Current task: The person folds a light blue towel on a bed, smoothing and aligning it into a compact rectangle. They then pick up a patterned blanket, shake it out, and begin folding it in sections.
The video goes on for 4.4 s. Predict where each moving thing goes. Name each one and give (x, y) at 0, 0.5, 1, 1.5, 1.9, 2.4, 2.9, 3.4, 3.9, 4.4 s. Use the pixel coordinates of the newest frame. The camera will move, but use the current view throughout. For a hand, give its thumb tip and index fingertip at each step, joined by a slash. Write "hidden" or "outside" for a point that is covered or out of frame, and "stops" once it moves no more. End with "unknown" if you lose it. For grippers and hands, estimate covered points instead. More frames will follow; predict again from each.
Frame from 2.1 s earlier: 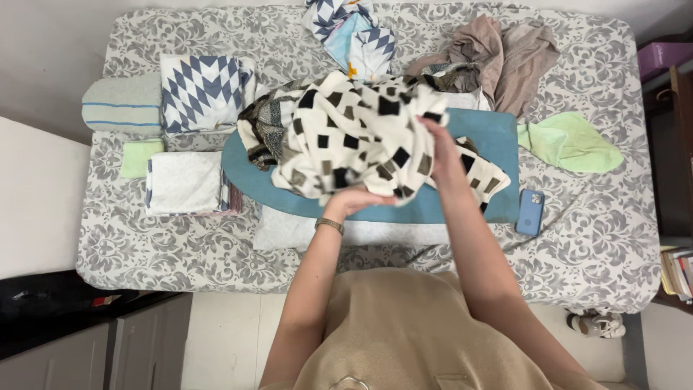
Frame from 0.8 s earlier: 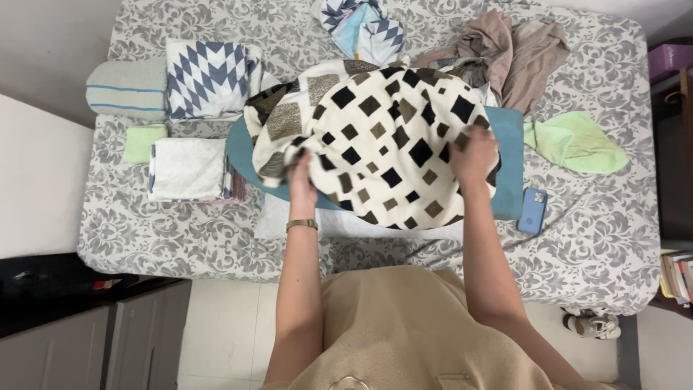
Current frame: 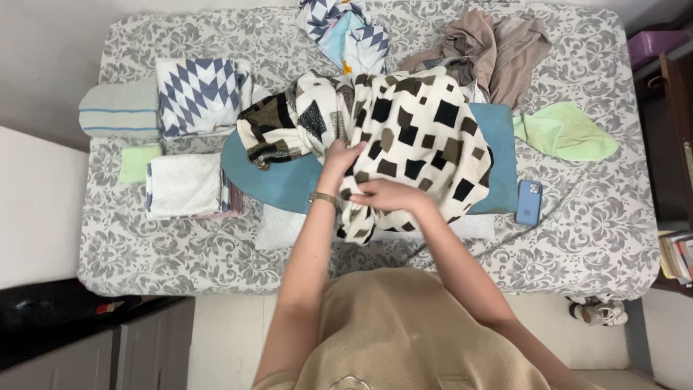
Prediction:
cream, brown and black patterned blanket: (384, 141) (381, 141) (392, 148) (379, 146) (386, 145) (380, 147) (387, 150) (388, 153) (395, 153) (382, 150)
left hand: (366, 139)/(355, 137) (417, 195)/(431, 180) (380, 113)/(384, 111) (428, 205)/(431, 209) (385, 134)/(385, 135) (397, 168)/(403, 163) (344, 141)/(344, 144) (369, 113)/(366, 103) (375, 145)/(383, 144) (345, 148)/(336, 137)
right hand: (355, 198)/(365, 200) (423, 149)/(429, 123) (406, 212)/(414, 209) (441, 130)/(440, 124) (394, 185)/(376, 168) (433, 116)/(425, 113) (470, 105)/(478, 88) (463, 118)/(493, 77) (483, 108)/(477, 98) (408, 180)/(407, 161)

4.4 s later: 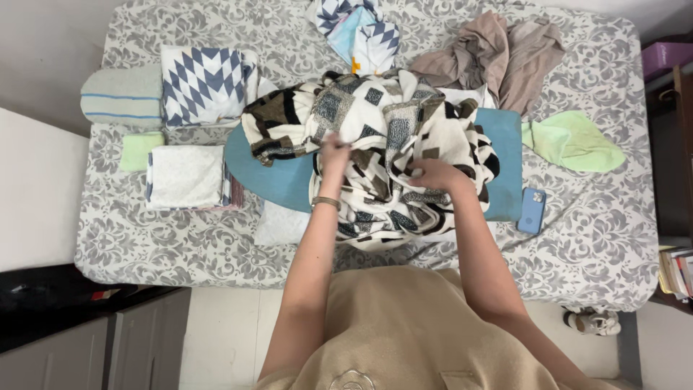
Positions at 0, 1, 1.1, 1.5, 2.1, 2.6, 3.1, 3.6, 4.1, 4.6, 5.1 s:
cream, brown and black patterned blanket: (384, 152) (382, 153) (384, 159) (382, 161) (390, 167) (398, 162) (405, 161) (415, 168) (417, 165) (415, 159) (412, 156)
left hand: (348, 148)/(339, 138) (369, 99)/(370, 89) (380, 99)/(377, 91) (379, 97)/(382, 96) (402, 97)/(396, 105) (438, 119)/(429, 102) (450, 123)/(456, 113) (471, 129)/(473, 127) (432, 135)/(434, 126) (404, 97)/(410, 101) (395, 98)/(398, 93)
right hand: (410, 182)/(410, 163) (395, 95)/(393, 84) (388, 97)/(388, 83) (391, 104)/(389, 85) (399, 121)/(405, 103) (455, 115)/(446, 100) (515, 103)/(512, 105) (577, 130)/(562, 126) (638, 94)/(628, 100) (578, 93)/(605, 82) (553, 96)/(567, 73)

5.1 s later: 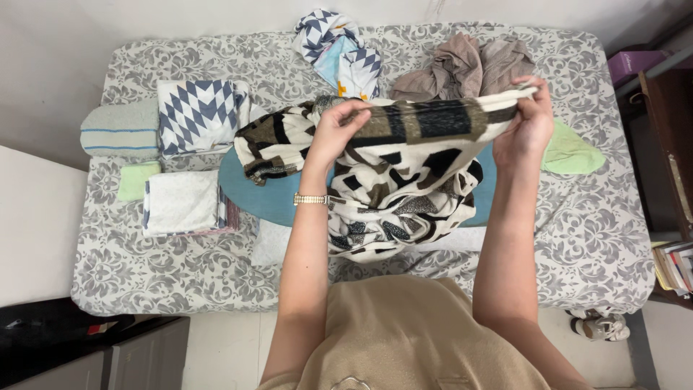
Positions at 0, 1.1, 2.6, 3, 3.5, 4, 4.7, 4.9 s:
left hand: (369, 115)/(371, 111) (404, 121)/(397, 109) (381, 112)/(378, 101) (402, 114)/(401, 109) (365, 114)/(363, 96) (395, 125)/(385, 116) (340, 116)/(338, 97) (352, 111)/(350, 108)
right hand: (512, 103)/(521, 82) (406, 126)/(409, 109) (468, 99)/(477, 101) (398, 126)/(409, 98) (446, 92)/(453, 87) (473, 80)/(483, 80) (533, 83)/(540, 80) (510, 75)/(514, 78)

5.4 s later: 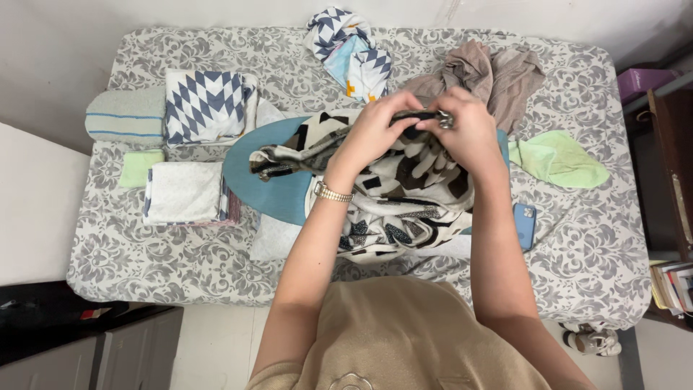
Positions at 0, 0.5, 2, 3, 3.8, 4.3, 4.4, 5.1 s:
cream, brown and black patterned blanket: (401, 184) (404, 177) (398, 178) (412, 171) (430, 160) (438, 166) (438, 165) (425, 160)
left hand: (416, 121)/(414, 109) (364, 118)/(372, 104) (396, 114)/(398, 107) (349, 138)/(352, 127) (434, 190)/(446, 173) (449, 149)/(439, 132) (424, 140)/(425, 125) (327, 84)/(329, 68)
right hand: (418, 125)/(432, 108) (466, 100)/(476, 97) (429, 110)/(437, 85) (499, 93)/(513, 85) (519, 85)/(530, 86) (489, 84)/(500, 85) (500, 82)/(511, 83) (496, 82)/(511, 77)

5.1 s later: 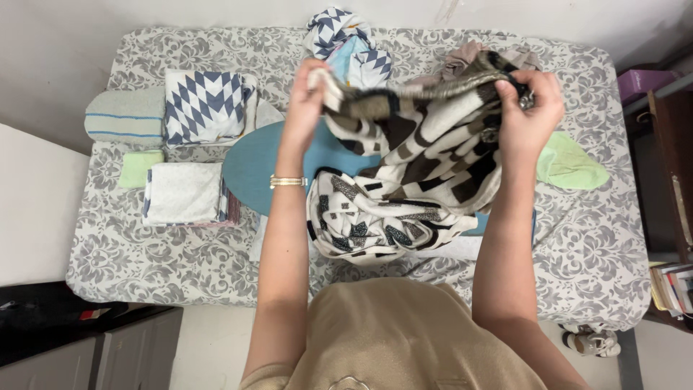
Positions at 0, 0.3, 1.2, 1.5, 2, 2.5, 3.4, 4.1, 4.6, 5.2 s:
cream, brown and black patterned blanket: (428, 163) (413, 178) (392, 124) (374, 113) (342, 57) (341, 100) (359, 86) (349, 115) (350, 112) (341, 99)
left hand: (331, 86)/(333, 70) (439, 143)/(423, 75) (335, 32)/(354, 31) (290, 34)/(312, 26) (200, 37)/(221, 15) (267, 76)/(285, 63) (243, 50)/(249, 46) (361, 166)/(366, 146) (336, 135)/(348, 110) (271, 86)/(304, 73)
right hand: (498, 85)/(513, 81) (445, 98)/(455, 89) (396, 192)/(419, 175) (405, 163)/(422, 156) (547, 26)/outside (386, 145)/(385, 161) (518, 74)/(504, 71) (393, 99)/(379, 97) (324, 152)/(323, 146) (381, 134)/(367, 137)

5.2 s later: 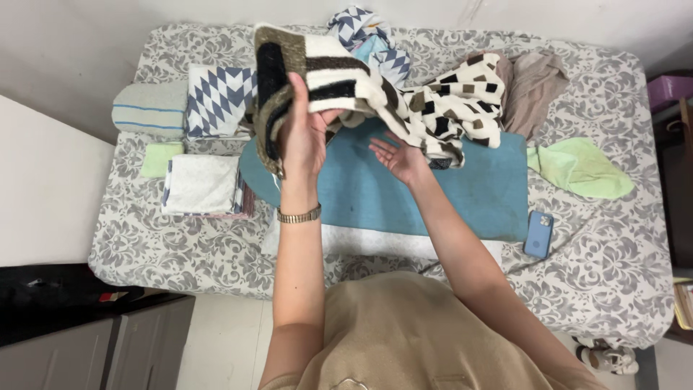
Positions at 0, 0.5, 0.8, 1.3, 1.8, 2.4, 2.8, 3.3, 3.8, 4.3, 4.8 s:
cream, brown and black patterned blanket: (363, 92) (359, 91) (359, 90) (360, 112) (360, 116) (360, 128) (353, 129) (361, 129) (372, 119) (389, 124) (407, 126)
left hand: (293, 77)/(326, 65) (272, 78)/(301, 63) (288, 72)/(313, 55) (266, 85)/(277, 81) (213, 95)/(233, 79) (212, 113)/(218, 111) (214, 112)/(222, 115) (245, 104)/(240, 100) (406, 151)/(392, 137) (400, 130)/(392, 121) (312, 84)/(309, 89)
right hand: (399, 129)/(384, 132) (436, 104)/(424, 95) (399, 121)/(403, 107) (426, 146)/(427, 138) (443, 169)/(446, 159) (440, 176)/(437, 175) (430, 179)/(440, 165) (439, 167)/(466, 149) (422, 125)/(412, 129) (463, 106)/(506, 109) (578, 101)/(578, 94)

